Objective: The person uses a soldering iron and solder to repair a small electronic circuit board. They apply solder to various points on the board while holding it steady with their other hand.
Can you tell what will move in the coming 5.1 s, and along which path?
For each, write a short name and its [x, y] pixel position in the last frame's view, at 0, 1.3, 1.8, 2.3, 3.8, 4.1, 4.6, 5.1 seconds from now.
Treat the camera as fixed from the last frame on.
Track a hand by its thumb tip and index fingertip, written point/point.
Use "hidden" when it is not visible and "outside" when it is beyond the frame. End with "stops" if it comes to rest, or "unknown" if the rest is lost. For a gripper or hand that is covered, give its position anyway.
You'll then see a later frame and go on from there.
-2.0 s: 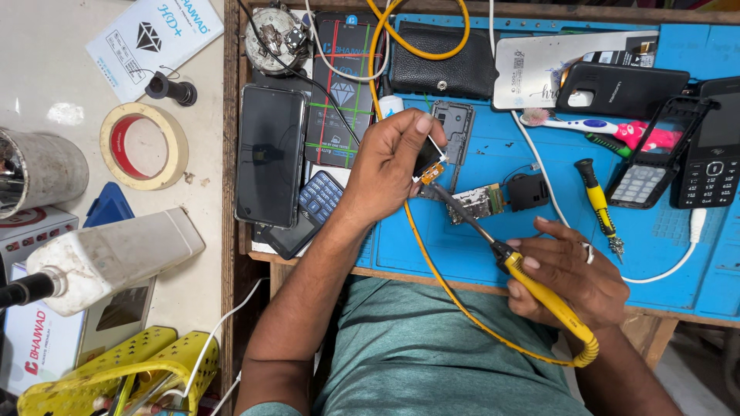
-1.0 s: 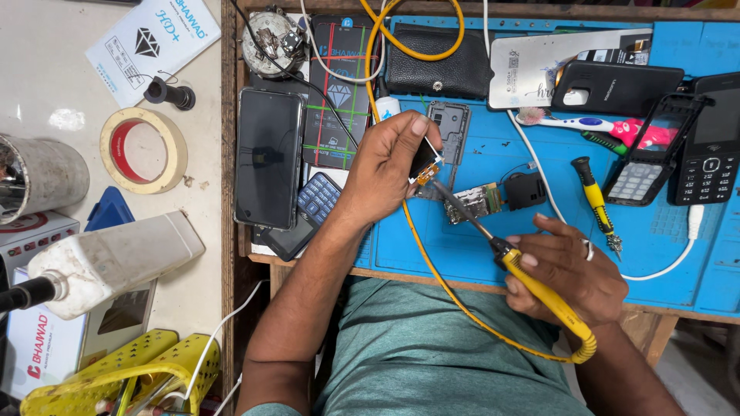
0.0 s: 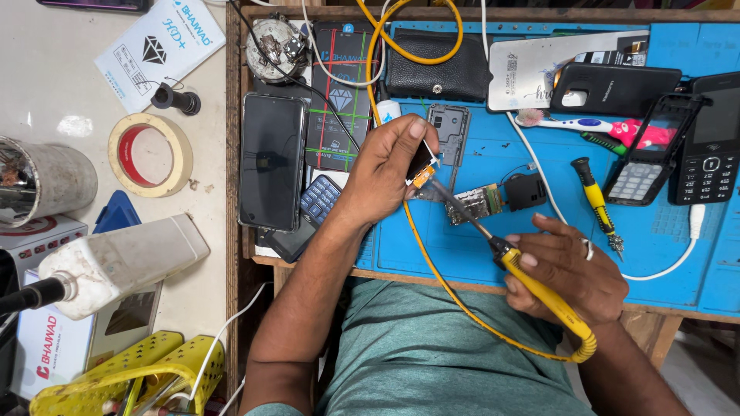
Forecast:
yellow soldering iron: [525, 272] [515, 284] [541, 286] [590, 260] [539, 263] [536, 267] [538, 266] [544, 261]
small phone LCD screen with orange ribbon: [420, 161] [420, 160] [418, 157] [436, 181] [443, 173] stops
left hand: [418, 121]/[434, 155] [419, 122]/[435, 155] [420, 122]/[433, 148] [450, 192]/[443, 168] [453, 180]/[442, 164] stops
right hand: [502, 270]/[522, 256] [493, 281]/[508, 265] [517, 284]/[536, 265] [574, 266]/[598, 241] [524, 263]/[549, 251] [520, 266]/[541, 252] [523, 265]/[544, 250] [529, 262]/[551, 248]

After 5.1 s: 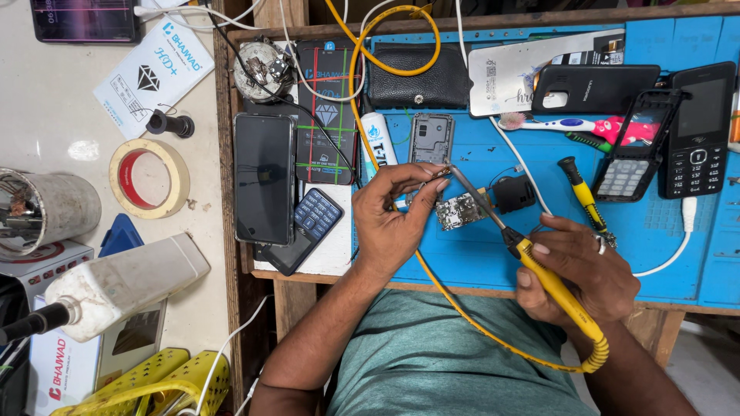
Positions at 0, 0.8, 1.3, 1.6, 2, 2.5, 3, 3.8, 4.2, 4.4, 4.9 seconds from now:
right hand: [519, 261]/[540, 247] [515, 258]/[535, 246] [510, 262]/[526, 252] [509, 263]/[526, 252] [523, 259]/[548, 244] [521, 259]/[543, 246] [521, 258]/[536, 249] [525, 256]/[543, 243] [521, 254]/[537, 244] stops

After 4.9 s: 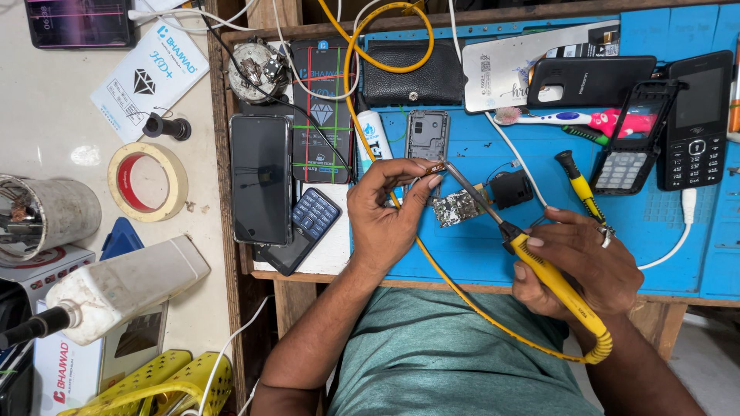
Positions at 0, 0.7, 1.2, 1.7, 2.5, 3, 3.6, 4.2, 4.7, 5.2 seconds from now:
yellow soldering iron: [533, 255] [543, 262] [560, 259] [556, 291] [548, 282] [551, 285] stops
small phone LCD screen with orange ribbon: [427, 173] [429, 176] [429, 176] [445, 184] stops
left hand: [434, 181]/[422, 168] [428, 180]/[413, 161] [419, 187]/[424, 184] [466, 232]/[459, 184] [469, 231]/[460, 189] stops
right hand: [514, 248]/[531, 239] [526, 259]/[549, 246] [542, 261]/[565, 250] [543, 284]/[556, 277] [534, 275]/[546, 267] [538, 275]/[550, 269] [536, 279]/[545, 269] stops

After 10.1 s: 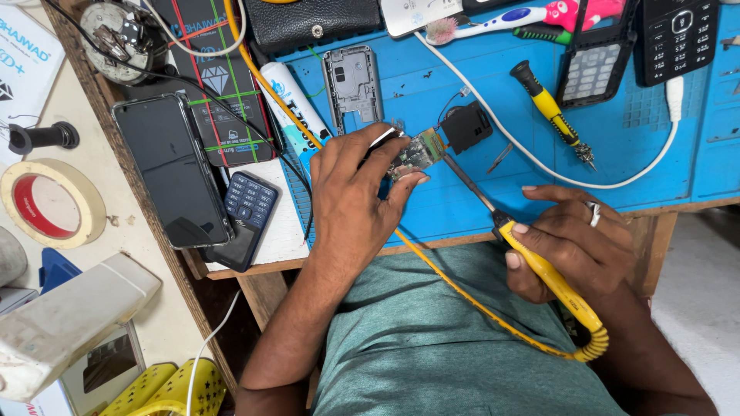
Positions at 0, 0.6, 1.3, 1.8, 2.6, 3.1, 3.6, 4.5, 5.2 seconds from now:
yellow soldering iron: [526, 248] [526, 249] [517, 232] [519, 239] [570, 219] [568, 238] [548, 257] [535, 246] [535, 248]
small phone LCD screen with orange ribbon: [383, 139] [383, 139] [383, 138] [382, 139] [366, 162] [404, 174] [408, 182] stops
left hand: [426, 184]/[405, 141] [426, 184]/[405, 140] [425, 184]/[405, 142] [425, 184]/[405, 141] [374, 168]/[351, 149] [400, 173]/[396, 173] [409, 182]/[401, 182] [401, 184]/[404, 181] [402, 185]/[403, 183]
right hand: [511, 239]/[514, 231] [510, 238]/[512, 228] [504, 226]/[507, 214] [505, 233]/[509, 222] [557, 229]/[588, 205] [538, 234]/[562, 214] [533, 245]/[540, 230] [520, 239]/[529, 222] [520, 240]/[528, 223]

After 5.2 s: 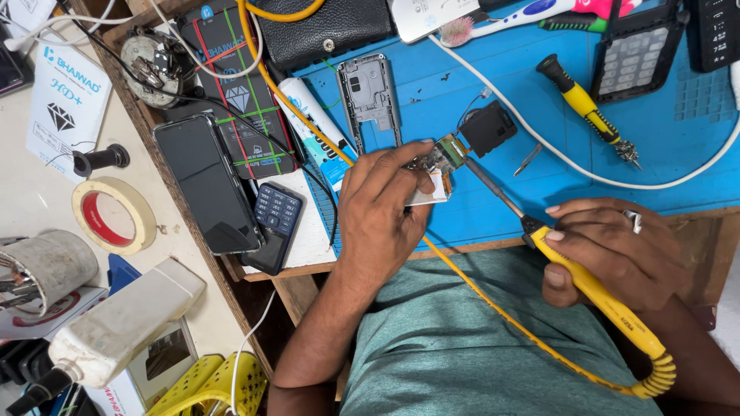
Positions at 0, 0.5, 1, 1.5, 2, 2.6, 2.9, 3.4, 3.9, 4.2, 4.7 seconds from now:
yellow soldering iron: [564, 258] [562, 258] [563, 258] [562, 258] [589, 256] [583, 257] [573, 259] [568, 258] [592, 258] [592, 257] [593, 251]
small phone LCD screen with orange ribbon: [428, 188] [429, 189] [428, 189] [429, 189] [426, 191] [407, 192] [411, 192] [413, 193] [414, 192] [399, 190] [396, 182]
left hand: [422, 189]/[422, 188] [422, 190]/[423, 188] [423, 189]/[423, 187] [424, 188]/[422, 187] [428, 189]/[420, 187] [430, 181]/[398, 187] [443, 186]/[404, 192] [441, 186]/[402, 195] [443, 187]/[405, 195] [439, 185]/[393, 187] [416, 186]/[398, 167]
right hand: [548, 249]/[556, 231] [546, 249]/[553, 233] [545, 252]/[553, 234] [544, 249]/[552, 231] [573, 243]/[583, 232] [565, 249]/[575, 230] [554, 255]/[566, 235] [551, 248]/[560, 233] [585, 235]/[587, 233] [581, 240]/[590, 233] [574, 246]/[590, 229]

